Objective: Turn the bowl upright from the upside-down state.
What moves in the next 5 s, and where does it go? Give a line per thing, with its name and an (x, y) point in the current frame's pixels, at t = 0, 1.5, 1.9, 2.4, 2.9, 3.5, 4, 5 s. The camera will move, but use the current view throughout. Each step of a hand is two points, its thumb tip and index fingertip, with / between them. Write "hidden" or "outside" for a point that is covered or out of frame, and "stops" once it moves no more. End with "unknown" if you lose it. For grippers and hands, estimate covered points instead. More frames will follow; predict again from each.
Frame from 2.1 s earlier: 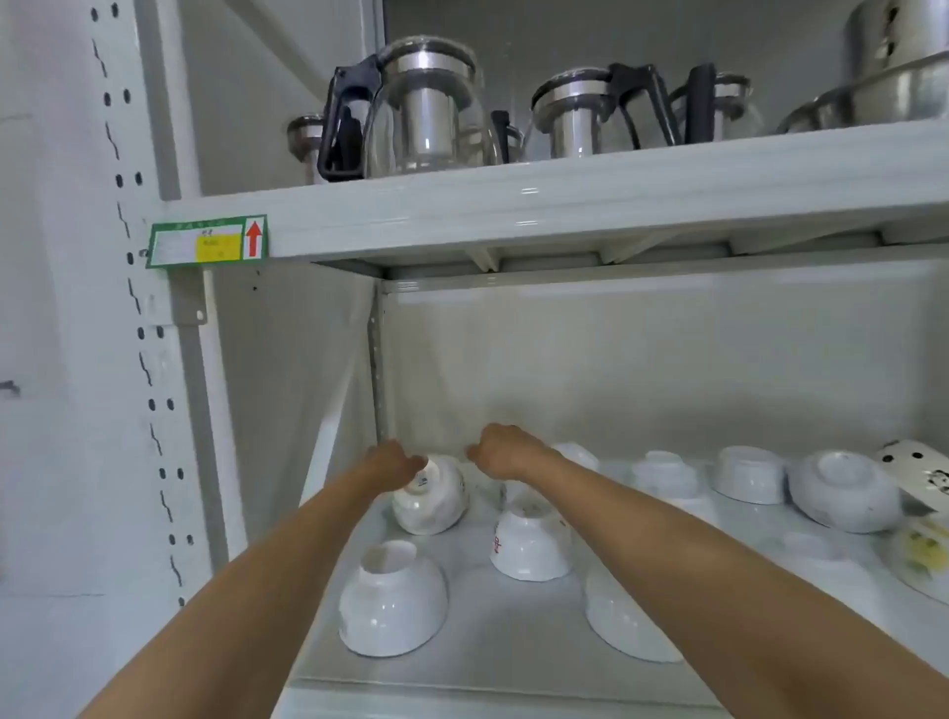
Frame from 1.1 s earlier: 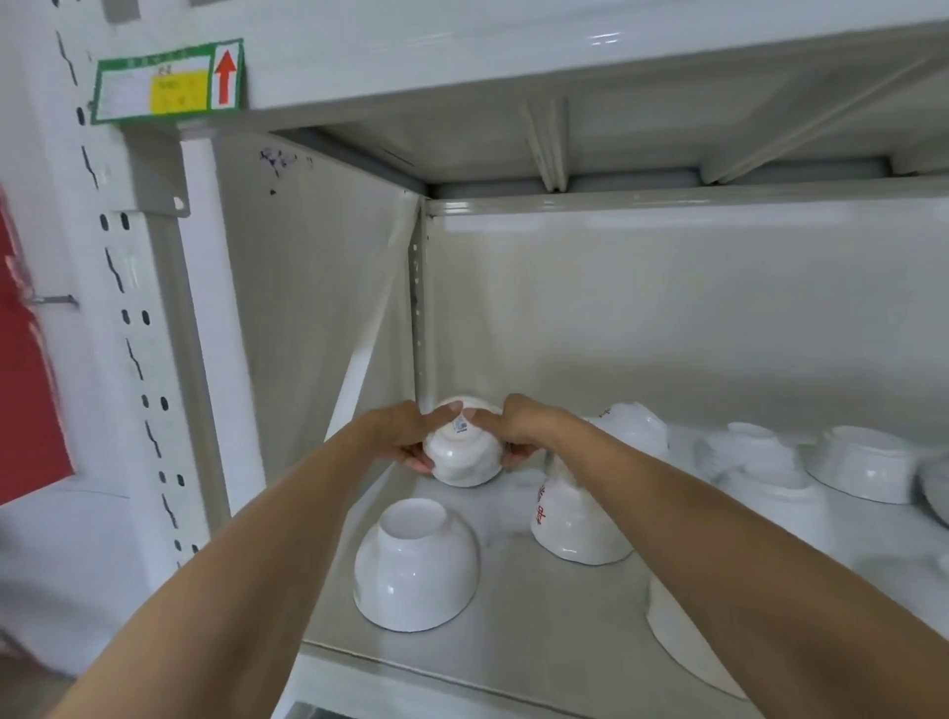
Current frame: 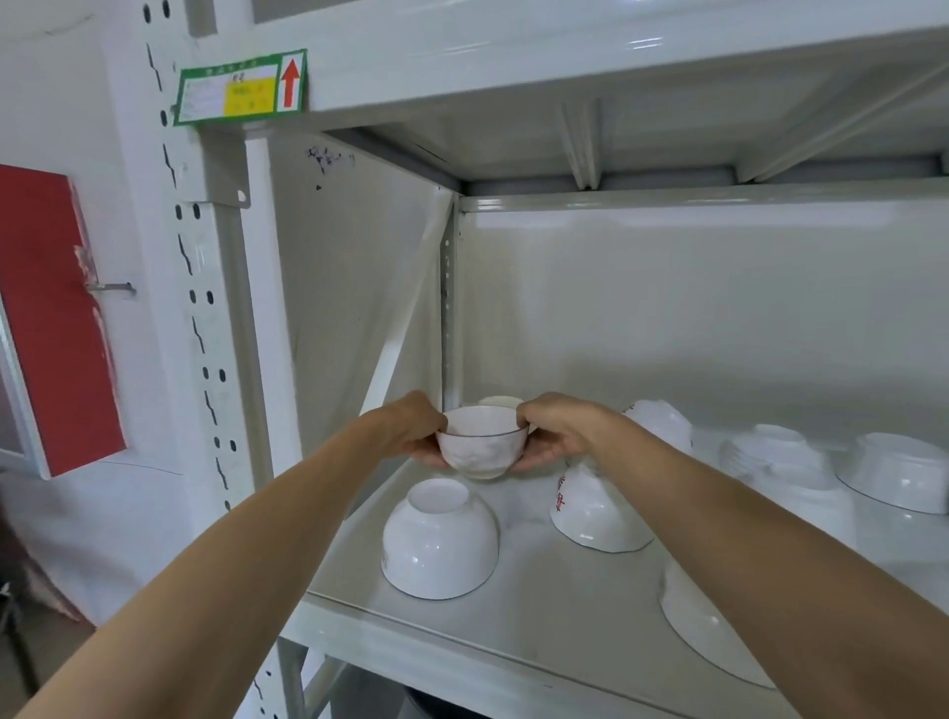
cream bowl: (501, 402) (500, 399) (506, 378) (511, 356) (509, 383) (502, 401) (516, 402) (516, 402)
left hand: (434, 433)/(445, 445) (488, 397)/(469, 424) (498, 376)/(477, 394) (501, 394)/(483, 342) (483, 361)/(476, 370) (463, 412)/(471, 409) (513, 373)/(508, 359) (630, 401)/(617, 409)
right hand: (522, 432)/(512, 434) (519, 415)/(522, 432) (527, 378)/(525, 402) (556, 337)/(538, 383) (532, 373)/(529, 386) (525, 418)/(523, 419) (570, 380)/(568, 388) (674, 430)/(676, 437)

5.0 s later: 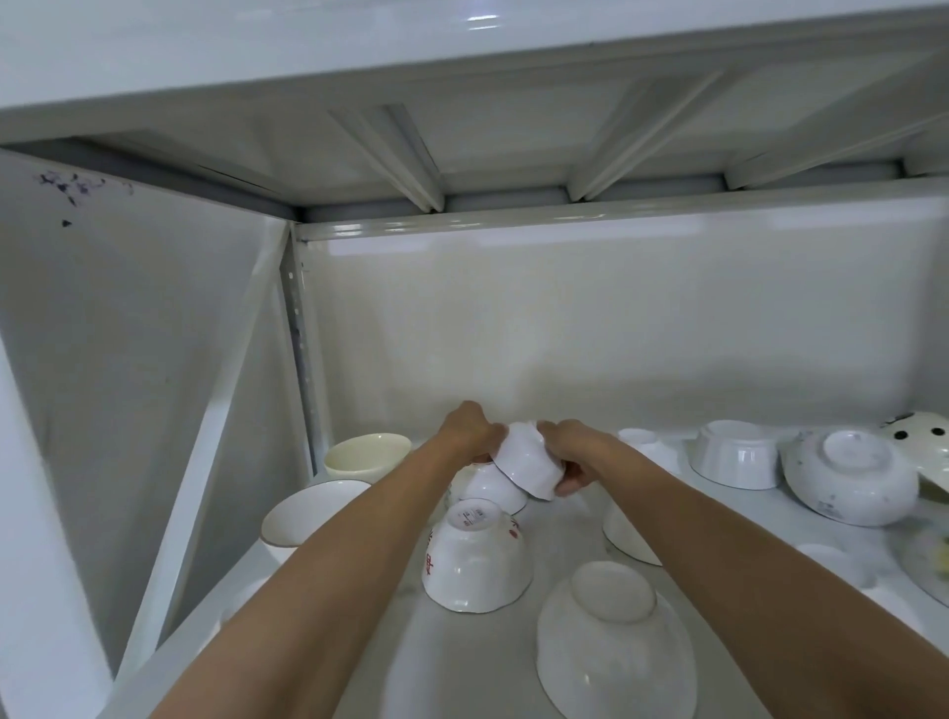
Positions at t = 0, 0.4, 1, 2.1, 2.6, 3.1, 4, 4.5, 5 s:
red-rimmed bowl with red flowers: (529, 460) (550, 431) (568, 428) (563, 466) stops
dark-rimmed bowl with pale blue pattern: (488, 488) (488, 488) (488, 488) (488, 488) (488, 488) (486, 483) (467, 432) (467, 419) (457, 462)
left hand: (499, 429)/(486, 440) (519, 413)/(511, 415) (530, 415)/(536, 415) (516, 452)/(520, 439) (453, 418)/(455, 424) (460, 457)/(446, 488) (467, 419)/(439, 434) (457, 454)/(443, 383) (417, 462)/(420, 466)
right hand: (545, 451)/(546, 459) (573, 396)/(565, 424) (594, 383)/(591, 412) (606, 456)/(599, 455) (533, 419)/(538, 415) (489, 437)/(496, 445) (471, 374)/(484, 392) (502, 412)/(495, 421) (503, 439)/(491, 440)

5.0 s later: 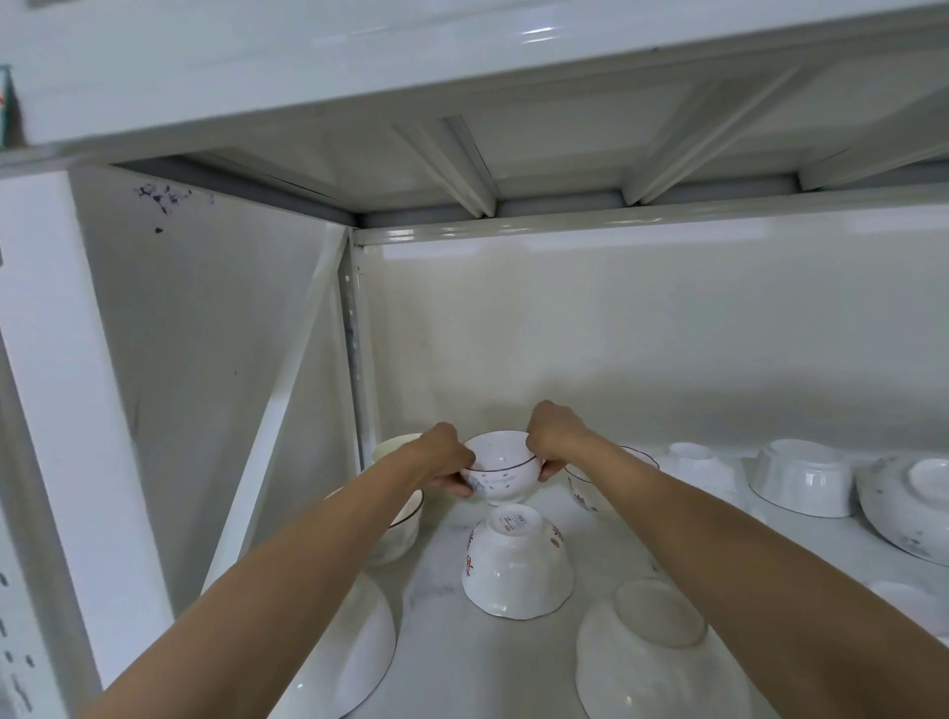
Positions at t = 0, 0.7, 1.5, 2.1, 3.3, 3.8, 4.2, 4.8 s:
ribbed white bowl: (697, 465) (697, 465) (697, 465) (738, 473) (707, 405) (721, 406) (714, 446) (706, 460)
left hand: (460, 463)/(463, 467) (473, 450)/(466, 446) (697, 479)/(658, 513) (681, 452)/(681, 449) (699, 389)/(651, 393) (698, 442)/(684, 380) (662, 427)/(669, 432) (654, 441)/(652, 436)
right hand: (546, 445)/(535, 446) (552, 444)/(544, 431) (742, 479)/(761, 502) (725, 452)/(737, 490) (738, 381)/(727, 412) (750, 374)/(738, 415) (741, 445)/(745, 441) (745, 479)/(750, 471)

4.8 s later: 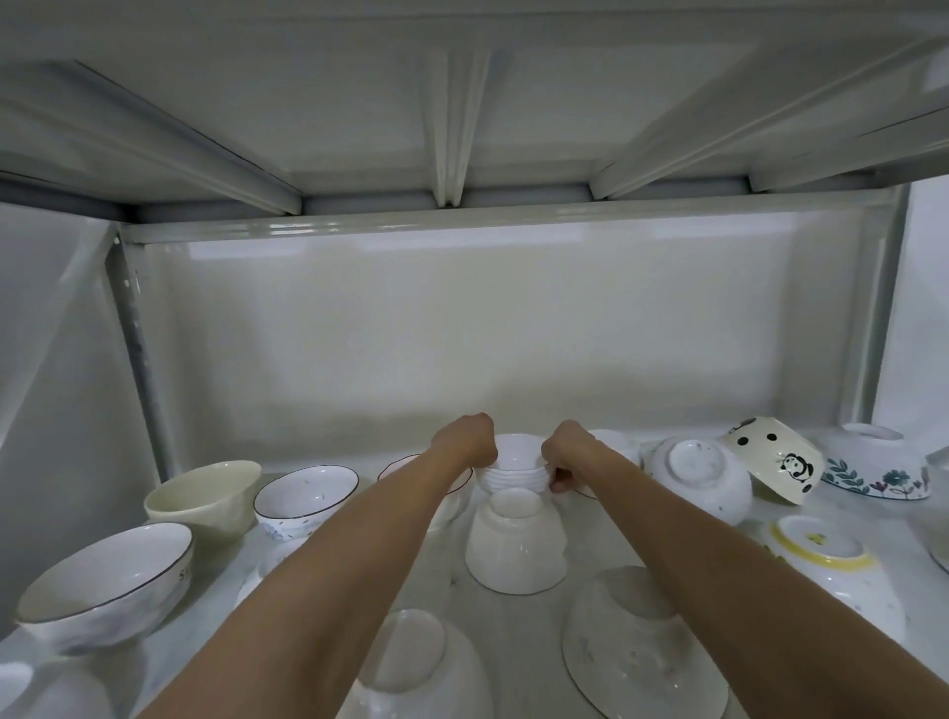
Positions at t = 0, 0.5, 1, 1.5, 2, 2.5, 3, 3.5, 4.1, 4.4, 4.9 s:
faceted white bowl with black rim: (516, 541) (516, 541) (516, 541) (518, 542) (528, 546) (532, 483) (520, 550) (523, 579) (686, 552) stops
round speckled bowl with black rim: (700, 477) (700, 477) (700, 477) (700, 477) (700, 477) (700, 477) (700, 477) (700, 477) (700, 477) (718, 488) (717, 488)
left hand: (473, 446)/(475, 440) (503, 456)/(487, 435) (496, 462)/(489, 472) (520, 489)/(473, 522) (530, 491)/(489, 505) (538, 501)/(493, 430) (481, 505)/(479, 505) (491, 507)/(468, 509) (668, 443)/(628, 458) (678, 439)/(637, 469) (698, 443)/(660, 477)
right hand: (551, 475)/(552, 467) (559, 472)/(567, 481) (541, 483)/(562, 513) (513, 479)/(556, 515) (530, 475)/(556, 494) (560, 410)/(557, 491) (575, 511)/(559, 524) (562, 518)/(576, 526) (740, 420)/(756, 435) (718, 420)/(752, 449) (711, 431)/(746, 457)

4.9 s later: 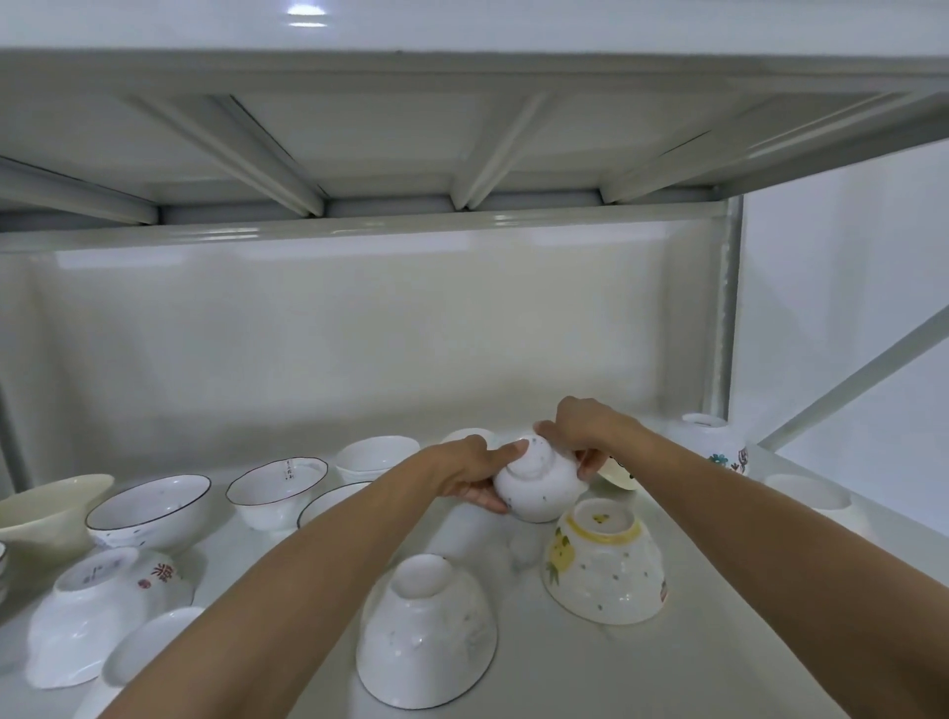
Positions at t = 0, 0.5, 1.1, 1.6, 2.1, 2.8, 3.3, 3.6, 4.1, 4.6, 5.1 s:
round speckled bowl with black rim: (538, 477) (510, 434) (489, 468) (490, 501) stops
small fluted bowl with dark rim: (469, 439) (469, 439) (469, 439) (469, 439) (469, 439) (466, 451) (455, 441) (454, 403) (461, 394) (455, 418) (458, 439)
left hand: (530, 437)/(510, 471) (502, 411)/(488, 438) (450, 436)/(441, 460) (443, 495)/(448, 497) (434, 414)/(439, 415) (454, 430)/(440, 449) (456, 407)/(439, 417) (457, 376)/(433, 372) (449, 423)/(455, 369) (424, 414)/(418, 421) (425, 435)/(428, 428)
right hand: (543, 425)/(568, 448) (532, 379)/(547, 410) (525, 453)/(520, 464) (534, 488)/(522, 486) (512, 415)/(520, 421) (487, 432)/(497, 439) (476, 429)/(481, 435) (482, 383)/(485, 388) (482, 372)/(482, 404) (481, 417)/(479, 414) (493, 431)/(486, 432)

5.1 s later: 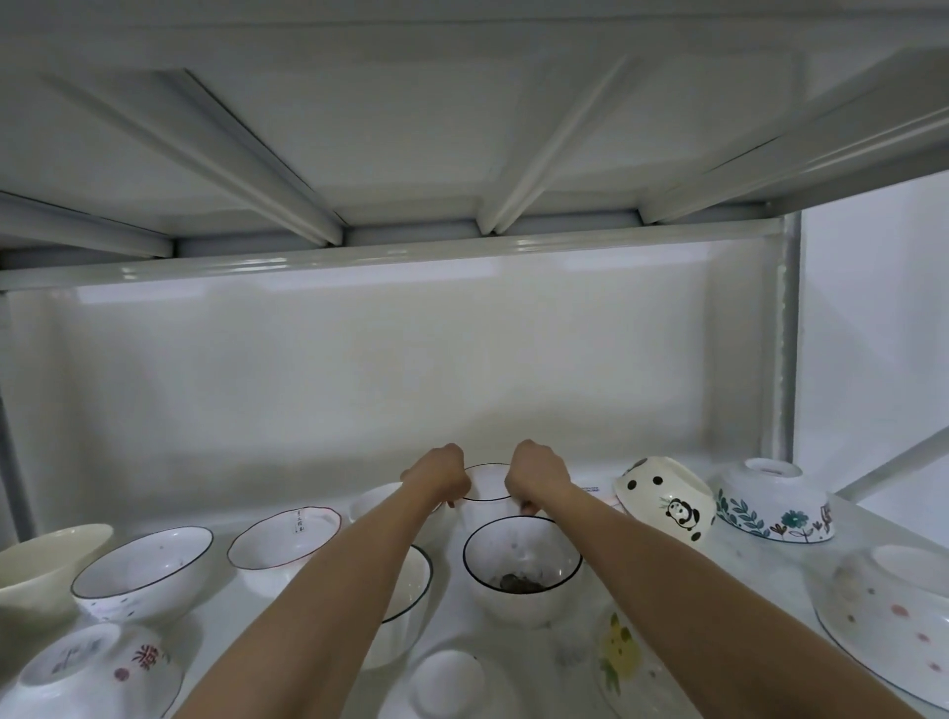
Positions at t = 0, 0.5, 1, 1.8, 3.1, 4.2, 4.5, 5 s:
cream panda bowl with black dots: (666, 498) (666, 498) (709, 516) (758, 482) (762, 546) (737, 548) stops
bear bowl with pink base: (600, 533) (600, 533) (600, 533) (600, 533) (600, 533) (603, 518) (610, 477) (617, 443)
left hand: (449, 482)/(452, 474) (501, 438)/(490, 427) (659, 459)/(616, 487) (714, 464)/(663, 465) (678, 535)/(680, 527) (577, 482)/(561, 505) (596, 445)/(559, 460) (609, 474)/(572, 407)
right hand: (526, 479)/(518, 481) (555, 431)/(553, 421) (700, 470)/(703, 484) (720, 417)/(709, 459) (770, 511)/(761, 512) (611, 468)/(623, 485) (620, 413)/(630, 436) (655, 424)/(641, 459)

